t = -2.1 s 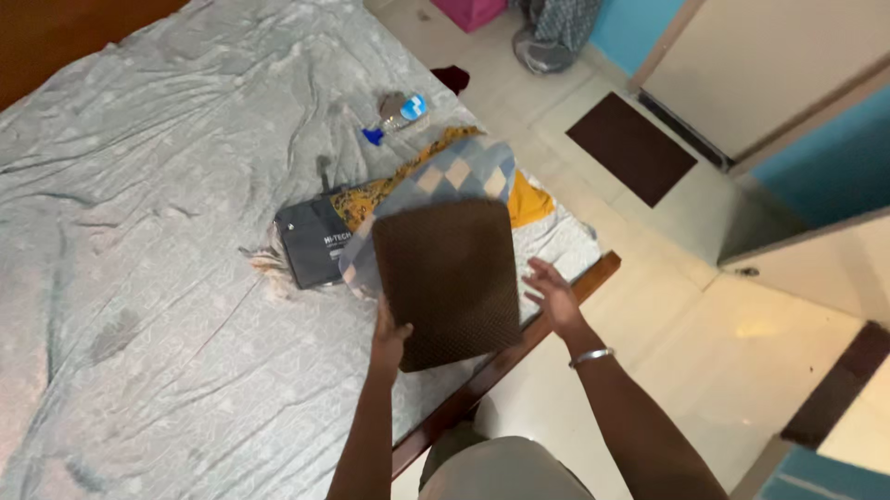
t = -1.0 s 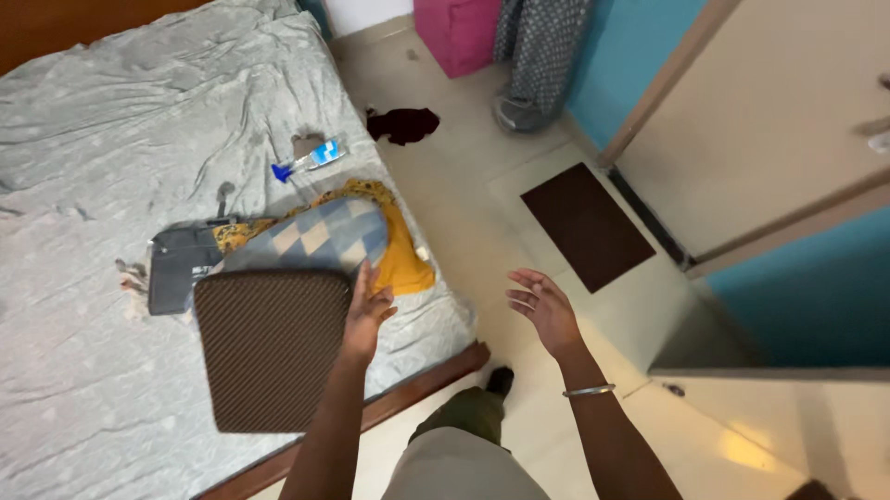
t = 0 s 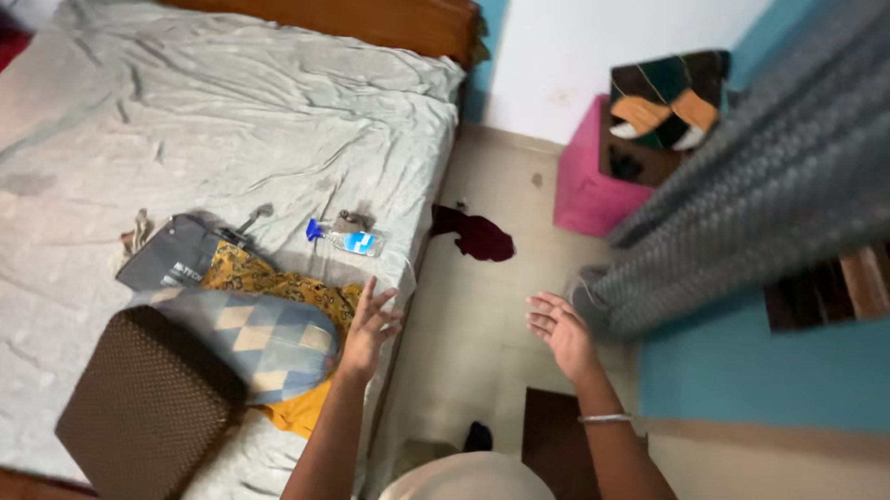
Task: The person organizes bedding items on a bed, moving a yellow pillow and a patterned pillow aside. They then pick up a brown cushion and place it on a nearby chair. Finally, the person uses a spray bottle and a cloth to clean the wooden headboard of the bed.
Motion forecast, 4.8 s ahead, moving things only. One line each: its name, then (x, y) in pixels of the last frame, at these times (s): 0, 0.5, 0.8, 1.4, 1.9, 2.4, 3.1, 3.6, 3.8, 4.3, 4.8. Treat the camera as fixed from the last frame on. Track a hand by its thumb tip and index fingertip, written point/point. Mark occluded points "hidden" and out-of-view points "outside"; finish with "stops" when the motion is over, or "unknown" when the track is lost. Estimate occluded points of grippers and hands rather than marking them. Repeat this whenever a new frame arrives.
clear spray bottle with blue trigger: (345, 239) (345, 239) (345, 239) (331, 244) (350, 231) (368, 199) (431, 62) (434, 54) (432, 66) (413, 100) (415, 73)
grey cleaning cloth: (350, 221) (350, 221) (350, 221) (341, 223) (358, 215) (381, 178) (454, 47) (472, 46) (473, 51) (461, 108) (464, 92)
left hand: (387, 313)/(372, 279) (342, 228)/(330, 218) (345, 204)/(336, 206) (343, 224)/(326, 238) (364, 216)/(342, 218) (387, 178)/(366, 178) (452, 39)/(442, 22) (452, 32)/(438, 28) (446, 48)/(437, 43) (422, 85)/(412, 90) (414, 54)/(413, 39)
right hand: (557, 305)/(542, 292) (441, 180)/(428, 181) (391, 181)/(385, 186) (336, 208)/(340, 201) (355, 210)/(351, 203) (390, 169)/(384, 166) (463, 34)/(460, 16) (482, 30)/(479, 27) (478, 32)/(478, 37) (473, 92)/(475, 96) (463, 80)/(469, 76)

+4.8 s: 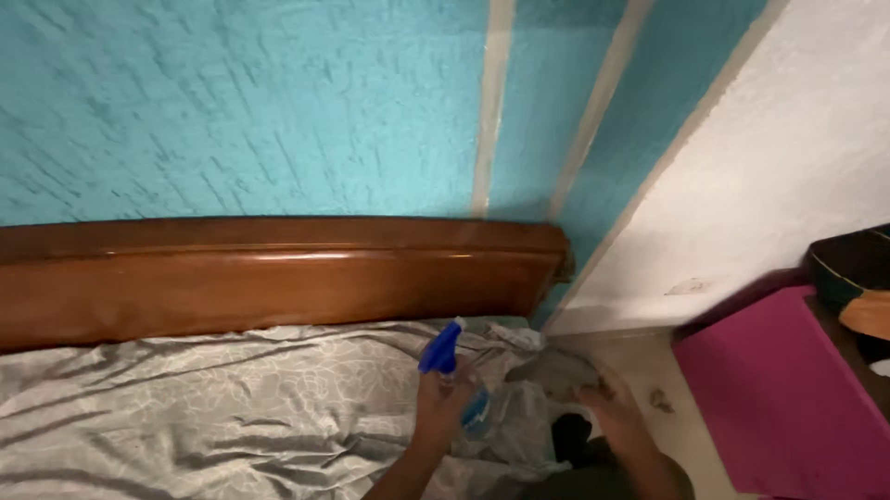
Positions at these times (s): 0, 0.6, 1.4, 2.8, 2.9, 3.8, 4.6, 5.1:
clear spray bottle with blue trigger: (459, 385) (411, 411) (415, 423) (456, 442) (453, 442) (332, 451) (345, 448) (332, 452)
grey cleaning cloth: (556, 372) (481, 388) (489, 398) (510, 395) (509, 395) (488, 398) (474, 400) (480, 403)
left hand: (464, 379)/(449, 340) (438, 384)/(420, 378) (456, 412)/(425, 408) (489, 423)/(470, 422) (488, 422)/(468, 425) (344, 398)/(331, 413) (376, 406)/(361, 414) (345, 399)/(337, 394)
right hand: (575, 383)/(571, 356) (507, 372)/(502, 357) (500, 395)/(497, 378) (521, 398)/(518, 384) (521, 397)/(517, 382) (506, 399)/(502, 388) (491, 401)/(487, 380) (500, 404)/(497, 390)

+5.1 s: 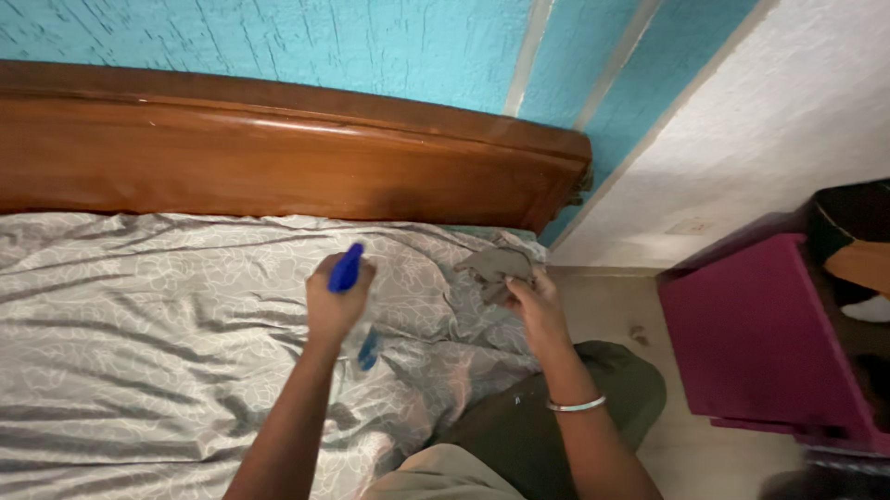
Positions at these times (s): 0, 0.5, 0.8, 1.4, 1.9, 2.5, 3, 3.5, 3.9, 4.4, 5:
clear spray bottle with blue trigger: (356, 311) (280, 325) (298, 311) stops
grey cleaning cloth: (496, 271) (477, 270) (461, 228) (374, 103) (432, 113) (494, 121) (377, 115) (340, 105) (430, 115) (500, 124) (364, 117)
left hand: (369, 264)/(361, 261) (342, 280)/(302, 251) (465, 243)/(451, 201) (405, 136)/(392, 98) (457, 144)/(450, 107) (500, 154)/(508, 115) (384, 133)/(367, 99) (358, 130)/(339, 93) (447, 141)/(441, 107) (511, 153)/(516, 116) (374, 139)/(344, 101)
right hand: (511, 278)/(509, 268) (494, 277)/(488, 257) (486, 238)/(475, 221) (535, 183)/(537, 128) (534, 189)/(534, 129) (524, 200)/(536, 130) (525, 202)/(535, 132) (523, 202)/(536, 132) (521, 201)/(536, 131) (524, 201)/(536, 138) (531, 199)/(534, 131)

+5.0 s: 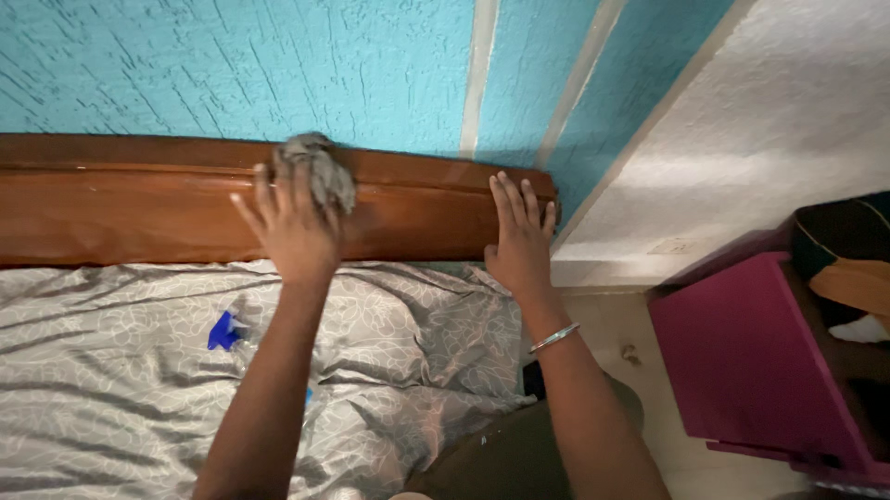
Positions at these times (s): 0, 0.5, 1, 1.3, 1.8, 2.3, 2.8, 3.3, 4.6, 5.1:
grey cleaning cloth: (317, 171) (307, 163) (335, 168) (371, 169) (432, 175) (438, 184) (306, 176) (327, 176) (519, 194) (537, 208)
left hand: (328, 192)/(296, 156) (335, 198)/(303, 159) (362, 204)/(338, 162) (395, 199)/(381, 160) (453, 203)/(448, 162) (447, 216)/(446, 168) (339, 196)/(305, 163) (363, 202)/(342, 161) (529, 210)/(540, 175) (536, 215)/(536, 187)
right hand: (495, 244)/(493, 179) (493, 242)/(496, 176) (490, 243)/(494, 178) (490, 243)/(492, 180) (490, 243)/(493, 179) (490, 244)/(490, 179) (488, 243)/(489, 178) (490, 241)/(490, 178) (535, 239)/(559, 184) (527, 223)/(547, 187)

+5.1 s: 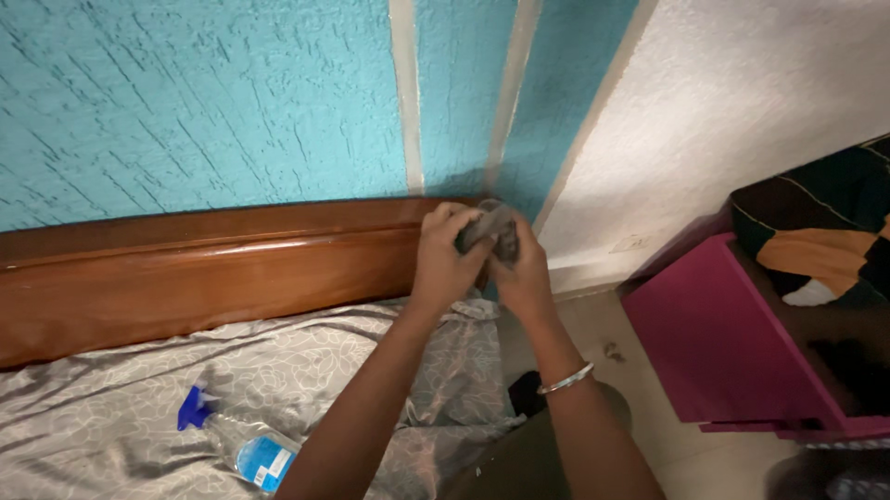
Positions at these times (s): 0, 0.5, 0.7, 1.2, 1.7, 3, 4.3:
grey cleaning cloth: (489, 232) (452, 223) (447, 223) (448, 224) (464, 224) (489, 238) (475, 220)
left hand: (489, 239)/(485, 212) (395, 241)/(370, 206) stops
right hand: (483, 248)/(496, 211) (450, 217)/(464, 205) (423, 246)/(410, 216) (435, 244)/(418, 207) (442, 236)/(457, 201) (478, 243)/(493, 242) (462, 240)/(475, 205)

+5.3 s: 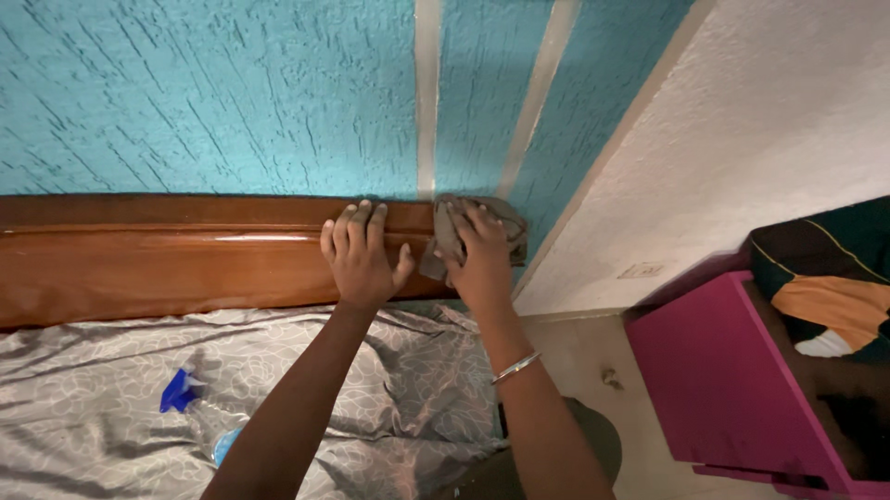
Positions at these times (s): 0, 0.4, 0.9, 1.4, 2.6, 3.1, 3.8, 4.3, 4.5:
grey cleaning cloth: (473, 233) (484, 239) (497, 255) (508, 252) (489, 279) (474, 230) (468, 235) stops
right hand: (440, 251)/(451, 204) (465, 255)/(494, 209) (485, 258)/(507, 240) (501, 261)/(505, 265) (475, 279)/(486, 286) (450, 258)/(463, 228) (461, 258)/(466, 218) (471, 262)/(468, 225) (476, 255)/(474, 222)

